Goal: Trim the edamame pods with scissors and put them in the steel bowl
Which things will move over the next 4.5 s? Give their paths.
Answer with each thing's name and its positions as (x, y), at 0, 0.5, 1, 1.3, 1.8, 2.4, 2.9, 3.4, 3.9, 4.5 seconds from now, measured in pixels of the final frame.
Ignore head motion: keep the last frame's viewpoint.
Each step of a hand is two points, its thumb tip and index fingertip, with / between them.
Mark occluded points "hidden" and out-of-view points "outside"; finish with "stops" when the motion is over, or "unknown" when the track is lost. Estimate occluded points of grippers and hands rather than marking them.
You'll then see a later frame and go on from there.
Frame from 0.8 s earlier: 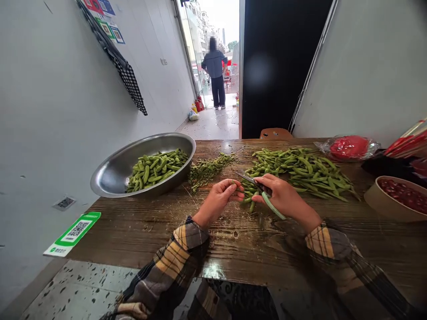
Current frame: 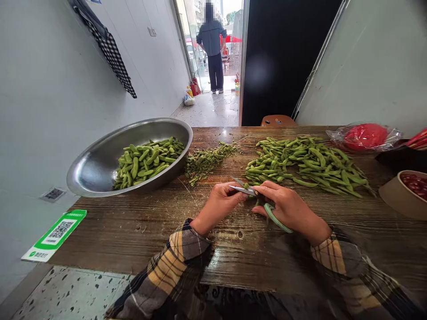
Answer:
green-handled scissors: (262, 200) (264, 194) (261, 197) (269, 190) (266, 193) (261, 197) (262, 198) (262, 197) (264, 194) (271, 188)
handful of edamame pods: (239, 190) (235, 182) (241, 187) (228, 188) (241, 189) (237, 188) (235, 188) (231, 186) (236, 188) (247, 195)
left hand: (250, 194)/(250, 197) (237, 181)/(234, 180) (244, 188)/(240, 186) (233, 177)/(233, 183) (242, 195)/(243, 195) (249, 191)/(250, 190) (247, 190)/(244, 190) (237, 181)/(230, 180) (240, 182)/(237, 181) (245, 201)/(246, 201)
right hand: (254, 208)/(250, 192) (256, 203)/(255, 184) (252, 206)/(252, 190) (257, 196)/(259, 182) (256, 198)/(256, 183) (254, 209)/(252, 189) (255, 206)/(254, 191) (254, 206)/(252, 187) (256, 200)/(255, 186) (261, 193)/(261, 179)

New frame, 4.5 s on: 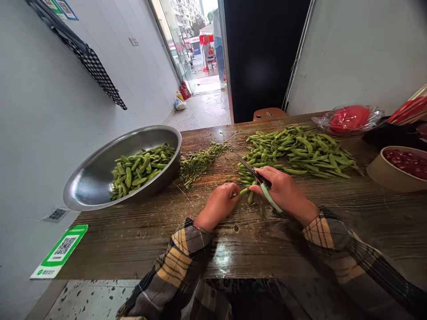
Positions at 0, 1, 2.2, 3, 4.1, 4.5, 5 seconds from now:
green-handled scissors: (260, 181) (254, 191) (258, 190) (274, 171) (266, 186) (266, 190) (259, 191)
handful of edamame pods: (240, 191) (227, 186) (226, 180) (227, 182) (225, 173) (229, 182) (224, 181)
left hand: (239, 197)/(240, 197) (239, 187)/(239, 188) (230, 180)/(229, 179) (240, 180)/(237, 179) (229, 178)/(227, 179) (236, 184)/(236, 183) (234, 182)/(232, 185)
right hand: (251, 187)/(251, 173) (249, 199)/(246, 186) (248, 198)/(247, 182) (261, 173)/(262, 162) (252, 191)/(251, 176) (250, 194)/(248, 182) (249, 198)/(249, 187)

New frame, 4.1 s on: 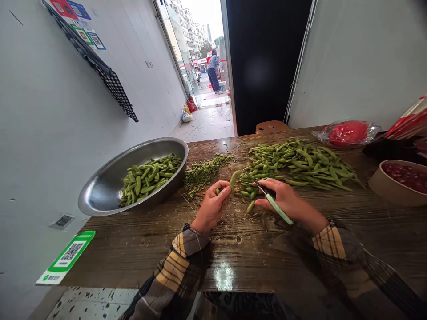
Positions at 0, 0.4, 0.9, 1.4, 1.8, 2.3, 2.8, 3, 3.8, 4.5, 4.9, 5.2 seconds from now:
green-handled scissors: (268, 196) (268, 201) (262, 201) (261, 201) (261, 203) (259, 204) (273, 187) (271, 190) (261, 202) (263, 199) (258, 202) (258, 203)
handful of edamame pods: (229, 183) (232, 192) (227, 191) (223, 190) (226, 196) (224, 196) (248, 202) (248, 200) (228, 193) (225, 190) (222, 195) (231, 200)
left hand: (232, 188)/(230, 188) (239, 193)/(239, 193) (237, 191)/(236, 195) (224, 186)/(223, 186) (230, 189)/(229, 188) (226, 190)/(224, 188) (253, 208)/(252, 206) (248, 208)/(250, 207) (240, 191)/(238, 191) (235, 189)/(232, 189) (229, 188)/(226, 184) (238, 193)/(236, 192)
right hand: (254, 201)/(253, 187) (252, 204)/(251, 192) (252, 208)/(251, 197) (250, 212)/(249, 194) (248, 210)/(245, 195) (250, 209)/(249, 196) (260, 188)/(261, 180) (258, 189)/(259, 182) (252, 213)/(248, 193) (252, 207)/(251, 190) (249, 210)/(247, 190) (247, 209)/(245, 192)

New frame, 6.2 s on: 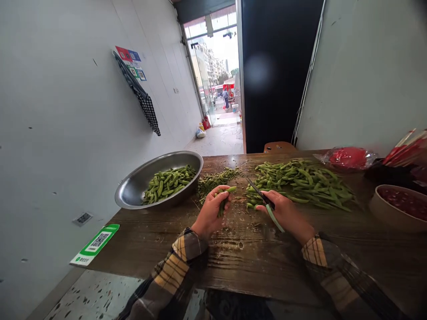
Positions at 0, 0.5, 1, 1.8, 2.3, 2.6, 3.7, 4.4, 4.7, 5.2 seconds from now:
green-handled scissors: (266, 203) (267, 201) (273, 208) (268, 204) (266, 208) (263, 211) (275, 199) (278, 202) (277, 202) (273, 197)
small cluster of edamame pods: hidden hidden hidden hidden hidden hidden hidden (257, 198) (248, 195) (252, 202)
left hand: (229, 192)/(228, 189) (176, 167)/(171, 160) (266, 245)/(269, 246) (245, 199)/(244, 199) (240, 197)/(242, 200) (242, 200)/(243, 203) (248, 198)/(252, 192) (257, 208)/(260, 208) (245, 198)/(244, 199) (250, 203)/(248, 206)
right hand: (257, 207)/(258, 194) (259, 203)/(259, 193) (262, 203)/(263, 193) (260, 205)/(260, 194) (257, 211)/(257, 198) (255, 219)/(253, 203) (264, 199)/(264, 191) (265, 199)/(265, 190) (264, 199)/(264, 190) (262, 200)/(261, 191)

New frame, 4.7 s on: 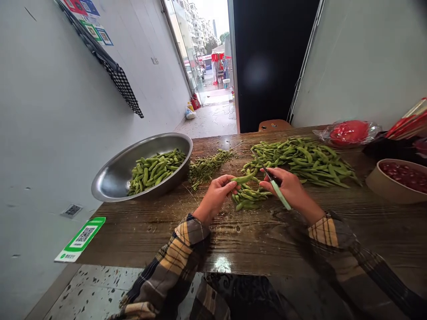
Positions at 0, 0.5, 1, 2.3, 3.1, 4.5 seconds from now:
green-handled scissors: (274, 184) (270, 179) (264, 183) (261, 199) stops
small cluster of edamame pods: (243, 179) (248, 187) (243, 185) (239, 186) stops
left hand: (239, 183)/(239, 183) (245, 188)/(243, 191) (244, 189)/(245, 185) (243, 192)/(246, 195) (243, 192)/(249, 193) (246, 199)/(246, 202)
right hand: (260, 182)/(259, 172) (258, 184)/(256, 174) (254, 188)/(251, 179) (253, 211)/(247, 190) (253, 211)/(247, 191) (252, 210)/(247, 195)

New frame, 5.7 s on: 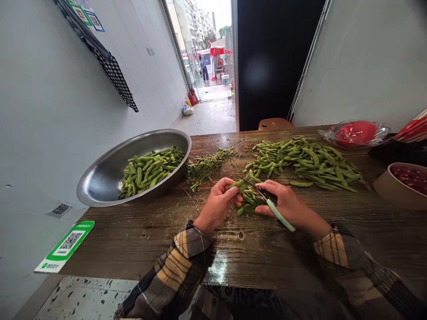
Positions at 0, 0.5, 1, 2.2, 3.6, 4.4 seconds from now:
small cluster of edamame pods: (240, 186) (244, 186) (242, 189) (237, 186) (229, 187) (232, 189)
left hand: (240, 188)/(235, 187) (246, 192)/(243, 193) (247, 193)/(246, 200) (244, 189)/(245, 191) (239, 184)/(238, 191) (245, 191)/(242, 192)
right hand: (256, 209)/(253, 188) (255, 204)/(253, 189) (257, 209)/(254, 192) (257, 210)/(253, 191) (261, 202)/(258, 186) (256, 209)/(253, 197)

